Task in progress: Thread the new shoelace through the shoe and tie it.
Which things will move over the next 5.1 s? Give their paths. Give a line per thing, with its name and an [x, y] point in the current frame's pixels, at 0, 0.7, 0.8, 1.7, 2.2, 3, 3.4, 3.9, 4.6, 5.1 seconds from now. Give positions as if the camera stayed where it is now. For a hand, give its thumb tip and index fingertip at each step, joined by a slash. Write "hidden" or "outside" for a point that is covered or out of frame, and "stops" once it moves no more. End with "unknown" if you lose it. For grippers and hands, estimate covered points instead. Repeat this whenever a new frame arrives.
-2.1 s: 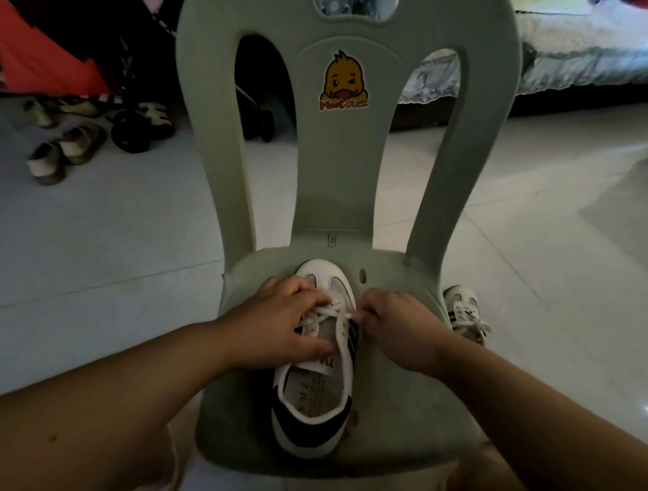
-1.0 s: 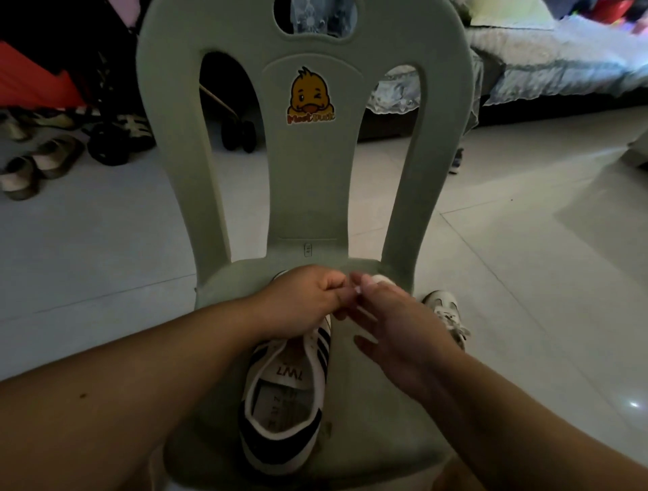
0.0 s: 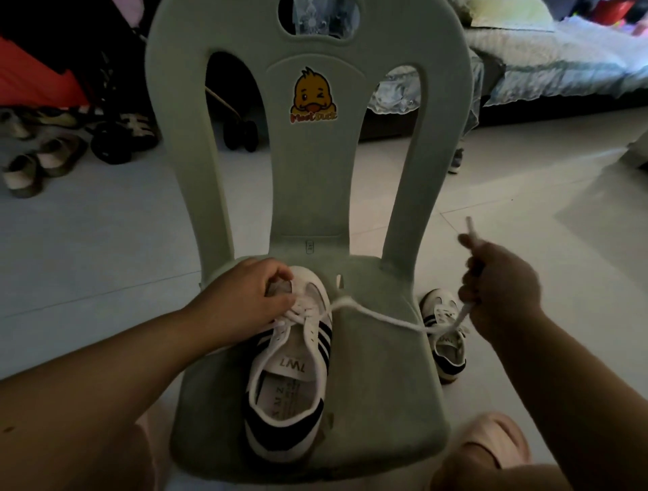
white shoelace: [380, 316] [280, 315] [280, 317] [281, 310] [287, 311] [219, 333] [296, 322] [253, 333] [284, 318] [279, 318]
left hand: [298, 293]/[296, 277] [263, 327]/[279, 323] [262, 332]/[278, 326] [270, 315]/[285, 320] [271, 308]/[273, 318] [99, 289]/[100, 306] [288, 327]/[282, 323] [213, 347]/[205, 351] [287, 319]/[271, 337] [275, 324]/[268, 337]
right hand: [468, 241]/[456, 249] [275, 323]/[269, 322] [279, 321]/[272, 327] [276, 314]/[285, 325] [270, 315]/[267, 309] [266, 356]/[268, 322] [274, 372]/[302, 289] [324, 342]/[324, 299] [300, 320]/[293, 324] [285, 316]/[275, 309]

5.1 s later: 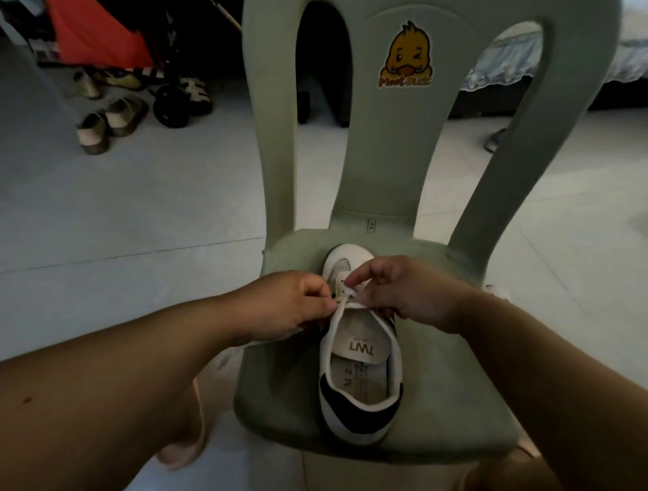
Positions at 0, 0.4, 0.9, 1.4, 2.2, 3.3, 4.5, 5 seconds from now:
white shoelace: [347, 296] [336, 306] [315, 309] [290, 275] [277, 326] [349, 295] [388, 312] [390, 308]
left hand: [343, 300]/[337, 313] [336, 297]/[328, 300] [315, 301]/[307, 313] [211, 259]/[211, 275] [285, 264]/[277, 289] [359, 218]/[373, 241] [390, 295]/[378, 307] [397, 302]/[391, 314]
right hand: [354, 295]/[343, 286] [353, 283]/[344, 280] [312, 308]/[312, 311] [339, 295]/[342, 301] [253, 286]/[234, 267] [366, 264]/[352, 266] [396, 337]/[384, 335] [394, 311]/[379, 321]

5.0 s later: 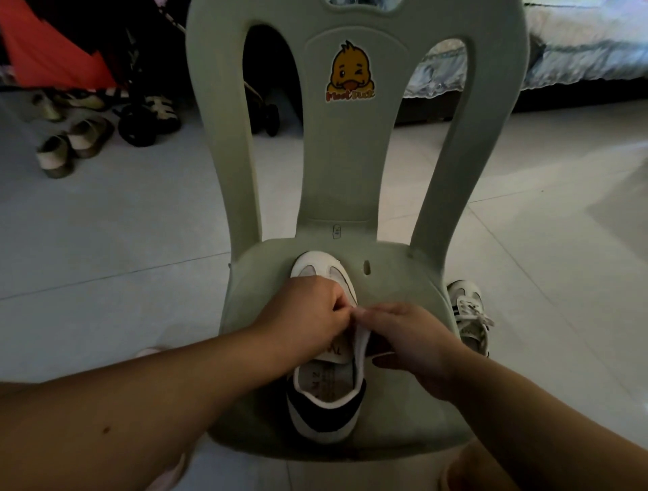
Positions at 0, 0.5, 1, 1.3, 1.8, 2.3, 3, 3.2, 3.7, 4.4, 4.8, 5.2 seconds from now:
white sneaker with black stripes: [329, 349] [329, 352] [329, 351] [329, 353] [328, 353] [327, 347] [331, 342] [331, 343] [329, 343] [326, 346] [326, 349] [312, 344]
white shoelace: [351, 309] [363, 311] [401, 307] [356, 315] [394, 291] [334, 308] [343, 306] [367, 320] [326, 303] [313, 297] [311, 304] [302, 304]
left hand: [357, 302]/[353, 315] [378, 318]/[369, 302] [368, 329]/[367, 306] [368, 335]/[364, 307] [364, 335]/[362, 305] [337, 337]/[331, 287] [327, 326]/[307, 320] [330, 326]/[310, 321] [315, 315]/[315, 318] [307, 323]/[317, 318] [302, 295]/[306, 308] [290, 305]/[296, 292]
right hand: [355, 312]/[342, 323] [373, 298]/[364, 310] [509, 255]/[518, 254] [347, 312]/[354, 330] [465, 257]/[450, 263] [328, 329]/[340, 310] [354, 284]/[365, 290] [391, 254]/[382, 260] [337, 297]/[316, 283] [308, 311]/[305, 307] [287, 327]/[291, 297] [288, 333]/[297, 300]

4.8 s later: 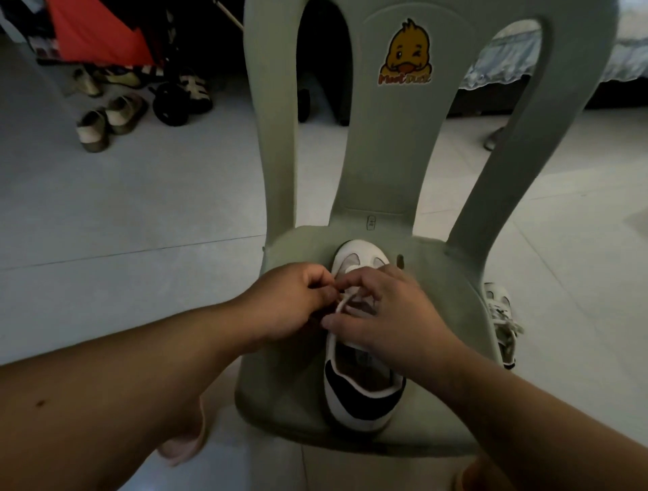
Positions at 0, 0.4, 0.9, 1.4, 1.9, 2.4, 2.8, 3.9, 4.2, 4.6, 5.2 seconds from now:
white sneaker with black stripes: [362, 341] [346, 335] [348, 334] [350, 336] [366, 337] stops
white shoelace: [349, 295] [341, 294] [331, 291] [319, 296] [359, 305] [360, 301] [363, 294] [354, 293] [347, 294] [367, 295] [358, 299]
left hand: [340, 285]/[344, 298] [328, 294]/[336, 281] [311, 242]/[324, 252] [251, 230]/[260, 237] [334, 291]/[327, 302] [343, 325]/[344, 317] [355, 301]/[345, 310] [357, 300]/[345, 318] [340, 309]/[330, 311] [358, 294]/[346, 313] [339, 277]/[338, 290]
right hand: [325, 316]/[329, 286] [325, 322]/[333, 289] [335, 314]/[335, 282] [358, 327]/[385, 262] [394, 311]/[404, 273] [371, 320]/[377, 287] [377, 301]/[372, 292] [361, 304]/[367, 320] [355, 310]/[349, 300] [368, 321]/[375, 282] [382, 318]/[375, 300]

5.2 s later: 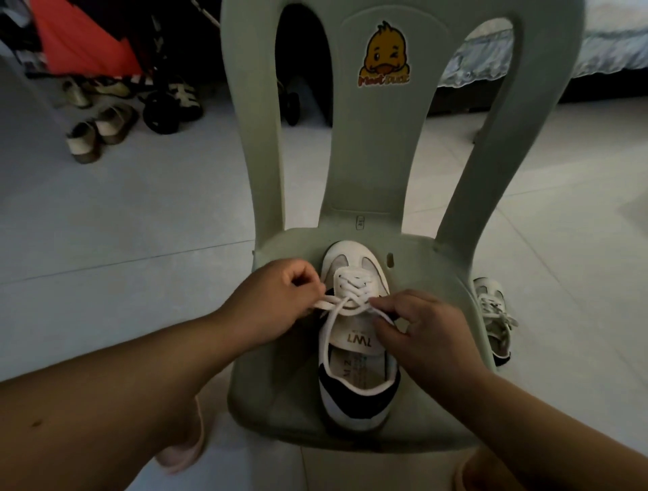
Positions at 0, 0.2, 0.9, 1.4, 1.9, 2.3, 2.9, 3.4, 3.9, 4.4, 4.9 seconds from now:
white sneaker with black stripes: [356, 334] [357, 336] [351, 338] [351, 338] [351, 338] [359, 341] [364, 337] [364, 343] [363, 344] [372, 336] [380, 334]
white shoelace: [346, 299] [347, 298] [264, 222] [222, 227] [266, 317] [386, 310] [388, 308] [391, 308] [397, 312] [375, 297] [444, 307]
left hand: [326, 278]/[326, 291] [336, 276]/[335, 290] [184, 159]/[178, 197] [16, 95]/[58, 137] [249, 200]/[258, 181] [382, 309]/[391, 310] [387, 307]/[388, 308] [389, 303]/[393, 306] [394, 310]/[402, 315] [366, 328]/[363, 271] [351, 329]/[343, 285]
right hand: [370, 316]/[364, 299] [361, 304]/[359, 296] [306, 240]/[299, 268] [312, 259]/[314, 287] [348, 279]/[330, 267] [385, 315]/[381, 325] [391, 329]/[384, 329] [402, 316]/[389, 327] [402, 312]/[386, 318] [414, 303]/[412, 311] [628, 277]/[635, 263]

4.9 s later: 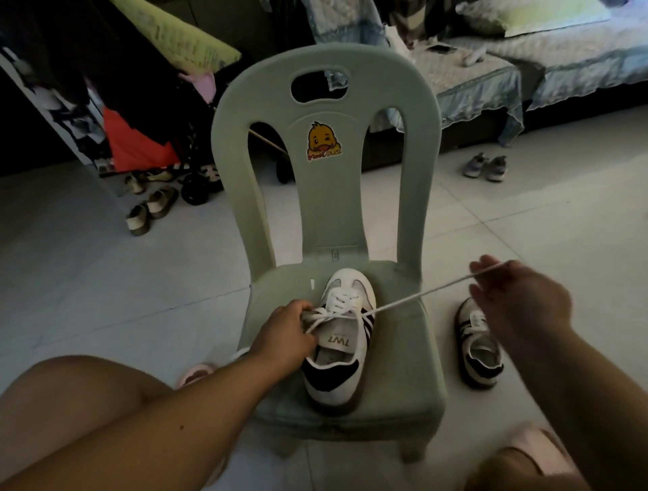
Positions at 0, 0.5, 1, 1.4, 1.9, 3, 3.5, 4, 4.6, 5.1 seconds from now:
white shoelace: [380, 309] [342, 309] [362, 309] [342, 306] [347, 305] [355, 313] [334, 309] [349, 303] [342, 314] [323, 322]
left hand: [316, 334]/[311, 303] [321, 333]/[327, 296] [318, 330]/[310, 297] [326, 322]/[327, 296] [344, 316]/[343, 315] [333, 305]/[328, 299] [301, 291]/[304, 297] [346, 331]/[347, 307] [337, 330]/[327, 332] [301, 320]/[294, 336]
right hand: [505, 270]/[500, 258] [352, 324]/[351, 320] [431, 275]/[421, 287] [367, 311]/[365, 286] [356, 301]/[351, 309] [359, 319]/[356, 330] [353, 326]/[349, 298] [351, 326]/[354, 303] [337, 340]/[332, 298] [345, 325]/[328, 305]

